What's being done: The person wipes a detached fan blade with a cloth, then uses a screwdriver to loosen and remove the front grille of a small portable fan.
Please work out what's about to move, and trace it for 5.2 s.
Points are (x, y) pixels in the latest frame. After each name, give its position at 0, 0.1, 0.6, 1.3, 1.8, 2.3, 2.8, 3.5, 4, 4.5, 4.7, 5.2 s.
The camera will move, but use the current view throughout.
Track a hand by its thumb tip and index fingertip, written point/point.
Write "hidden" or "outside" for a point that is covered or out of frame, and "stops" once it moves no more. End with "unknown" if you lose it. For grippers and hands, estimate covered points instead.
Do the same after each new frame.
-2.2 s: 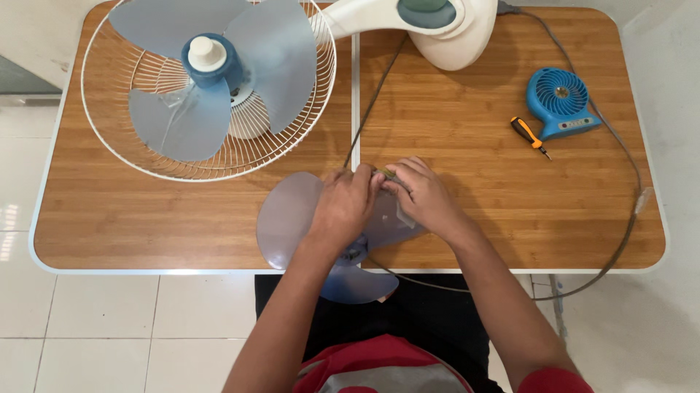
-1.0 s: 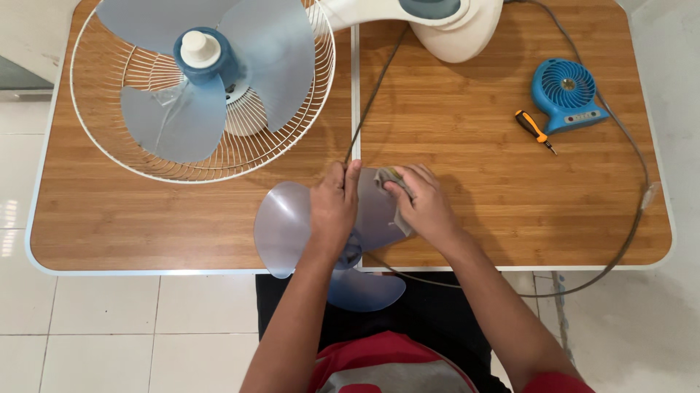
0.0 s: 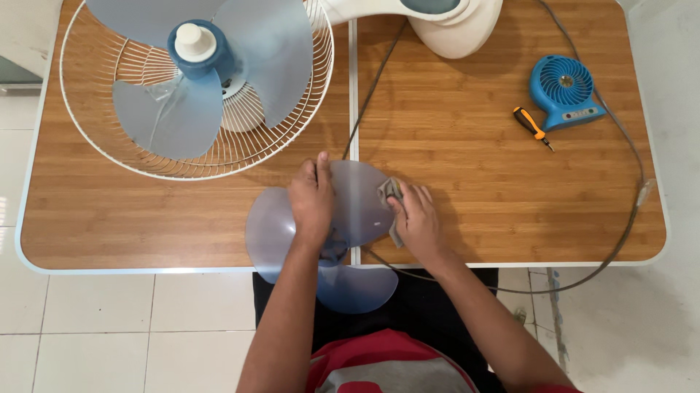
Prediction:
translucent blue detached fan blade: (329, 238) (329, 236) (330, 238) (321, 241) (334, 236) (342, 238) (344, 234) (355, 221) stops
gray and yellow cloth: (392, 201) (390, 197) (369, 177) (393, 214) (387, 187) (368, 188) (373, 191) (388, 218) (399, 204) (387, 210) (397, 206) (401, 202)
left hand: (326, 153)/(329, 180) (331, 151)/(332, 180) (345, 154)/(342, 177) (310, 155)/(319, 181) (343, 154)/(343, 171) (365, 205)/(336, 177) (362, 248)/(346, 209) (373, 230)/(359, 194) stops
right hand: (388, 199)/(392, 178) (388, 194)/(392, 173) (362, 177)/(361, 157) (389, 218)/(388, 197) (388, 194)/(392, 164) (371, 199)/(376, 184) (377, 199)/(380, 187) (397, 235)/(388, 230) (412, 212)/(406, 205) (397, 225)/(389, 219) (407, 212)/(403, 210) (414, 208)/(409, 204)

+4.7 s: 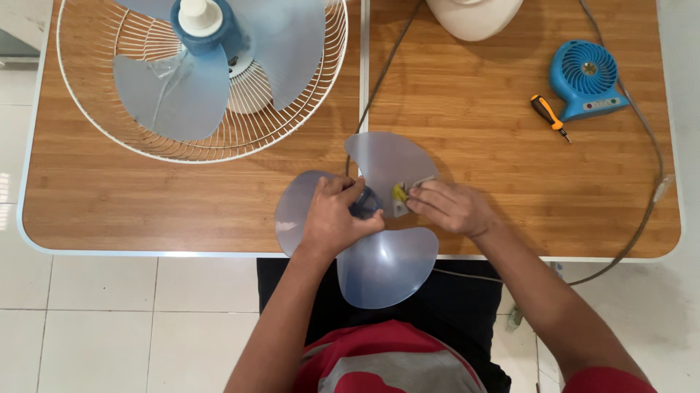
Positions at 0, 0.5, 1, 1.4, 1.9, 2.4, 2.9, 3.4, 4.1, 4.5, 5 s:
translucent blue detached fan blade: (361, 206) (358, 208) (359, 210) (352, 209) (349, 200) (348, 200) (351, 199) (347, 197) (357, 199) stops
gray and yellow cloth: (404, 196) (408, 192) (403, 201) (438, 178) (383, 177) (382, 176) (376, 194) (377, 176) (388, 182) (414, 154) (392, 185)
left hand: (378, 214)/(362, 179) (377, 215)/(360, 181) (377, 219)/(360, 184) (370, 218)/(355, 185) (371, 213)/(356, 168) (368, 214)/(340, 175) (364, 210)/(341, 167) (369, 210)/(347, 167) (377, 216)/(366, 174) (382, 218)/(374, 179) (381, 215)/(372, 172)
right hand: (414, 203)/(409, 201) (421, 199)/(416, 194) (415, 206)/(410, 202) (451, 183)/(444, 177) (389, 194)/(392, 165) (384, 194)/(379, 166) (389, 206)/(373, 191) (389, 181)/(379, 165) (412, 198)/(392, 176) (428, 162)/(417, 142) (407, 201)/(392, 182)

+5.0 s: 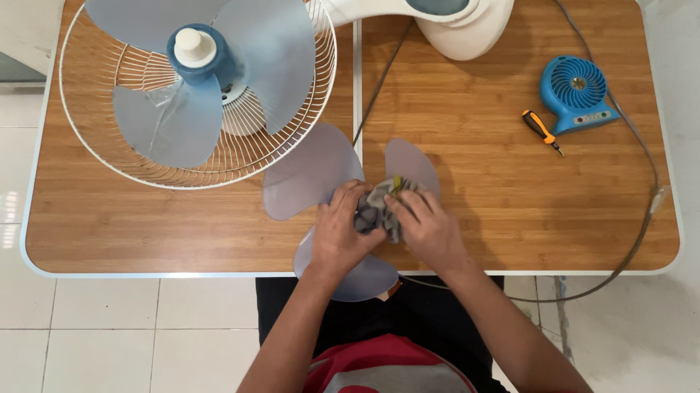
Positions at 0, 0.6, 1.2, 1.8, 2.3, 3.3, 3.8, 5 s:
translucent blue detached fan blade: (361, 215) (364, 218) (367, 219) (366, 218) (360, 209) (357, 205) (352, 201) (352, 202)
gray and yellow cloth: (389, 201) (390, 206) (406, 170) (422, 176) (394, 199) (421, 179) (394, 208) (395, 206)
left hand: (379, 231)/(369, 189) (384, 231)/(370, 191) (383, 239)/(380, 201) (388, 231)/(372, 194) (383, 221)/(361, 185) (381, 212)/(353, 180) (373, 206)/(343, 174) (375, 207)/(343, 177)
right hand: (405, 216)/(390, 198) (399, 224)/(388, 204) (420, 178)/(409, 162) (435, 185)/(425, 167) (399, 207)/(392, 193) (431, 190)/(423, 172) (393, 220)/(385, 211) (407, 222)/(398, 209)

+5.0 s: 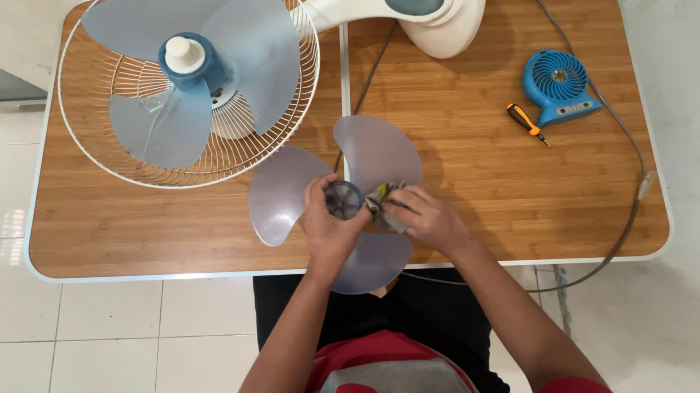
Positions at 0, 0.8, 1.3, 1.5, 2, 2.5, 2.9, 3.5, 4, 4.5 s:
translucent blue detached fan blade: (342, 201) (357, 213) (359, 215) (360, 216) (361, 215) (364, 218) (363, 216) (361, 215) (359, 209) (351, 201)
gray and yellow cloth: (386, 204) (387, 198) (398, 184) (389, 197) (391, 197) (407, 164) (386, 209) (401, 202) (426, 187) (411, 201)
left hand: (365, 205)/(333, 176) (381, 224)/(359, 187) (379, 227)/(362, 191) (380, 226)/(364, 191) (380, 232)/(369, 191) (383, 239)/(375, 198) (379, 238)/(364, 191) (383, 234)/(359, 187) (385, 221)/(352, 182) (379, 210)/(340, 176)
right hand: (399, 220)/(389, 207) (394, 214)/(388, 196) (409, 206)/(400, 177) (398, 214)/(388, 191) (407, 207)/(395, 191) (422, 172)/(408, 157) (400, 220)/(386, 205) (410, 211)/(401, 194) (437, 195)/(431, 176) (414, 209)/(411, 197)

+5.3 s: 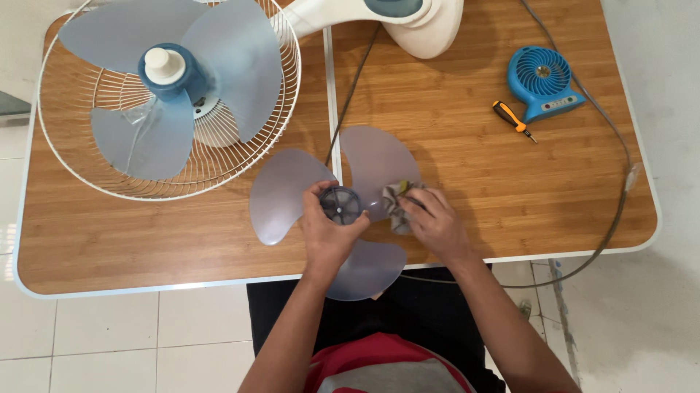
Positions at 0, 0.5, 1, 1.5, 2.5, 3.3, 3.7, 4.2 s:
translucent blue detached fan blade: (339, 206) (350, 215) (355, 212) (367, 215) (359, 167) (371, 143) (394, 149) (372, 142)
gray and yellow cloth: (400, 204) (402, 195) (380, 204) (424, 177) (427, 174) (449, 168) (458, 193) (439, 189)
left hand: (367, 212)/(329, 184) (375, 227)/(347, 188) (376, 234)/(348, 171) (381, 239)/(353, 171) (363, 192)/(357, 170) (347, 188)/(321, 159) (324, 191)/(298, 155) (331, 187)/(301, 171)
right hand: (406, 211)/(400, 200) (416, 201)/(408, 185) (399, 215)/(383, 197) (431, 174)/(429, 164) (430, 179)/(434, 162) (440, 172)/(450, 160) (451, 192)/(462, 183) (447, 198)/(449, 175)

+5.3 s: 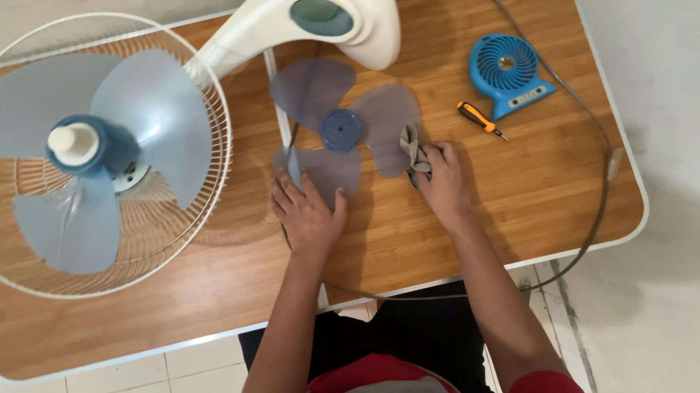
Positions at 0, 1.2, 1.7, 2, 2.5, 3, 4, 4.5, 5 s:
gray and yellow cloth: (416, 154) (546, 179) stops
small blue portable fan: (509, 74) (509, 74) (524, 66) (528, 60) (532, 51) (434, 143) (377, 216) (368, 231) (363, 243)
orange and black screwdriver: (480, 119) (480, 119) (480, 119) (480, 119) (480, 119) (480, 119) (451, 227) (445, 202) (393, 204)
left hand: (339, 191)/(298, 171) (457, 160)/(451, 115) (502, 129)/(492, 80) (501, 127)/(493, 80) (491, 127)/(480, 83) (402, 159)/(394, 139) (351, 221)/(337, 176) (354, 211)/(330, 194) (363, 221)/(334, 191)
right hand: (418, 167)/(424, 145) (511, 151)/(546, 135) (507, 102)/(539, 93) (512, 96)/(537, 90) (507, 95)/(545, 80) (424, 193)/(420, 182) (446, 240)/(438, 212) (428, 213)/(443, 197) (388, 216)/(397, 196)

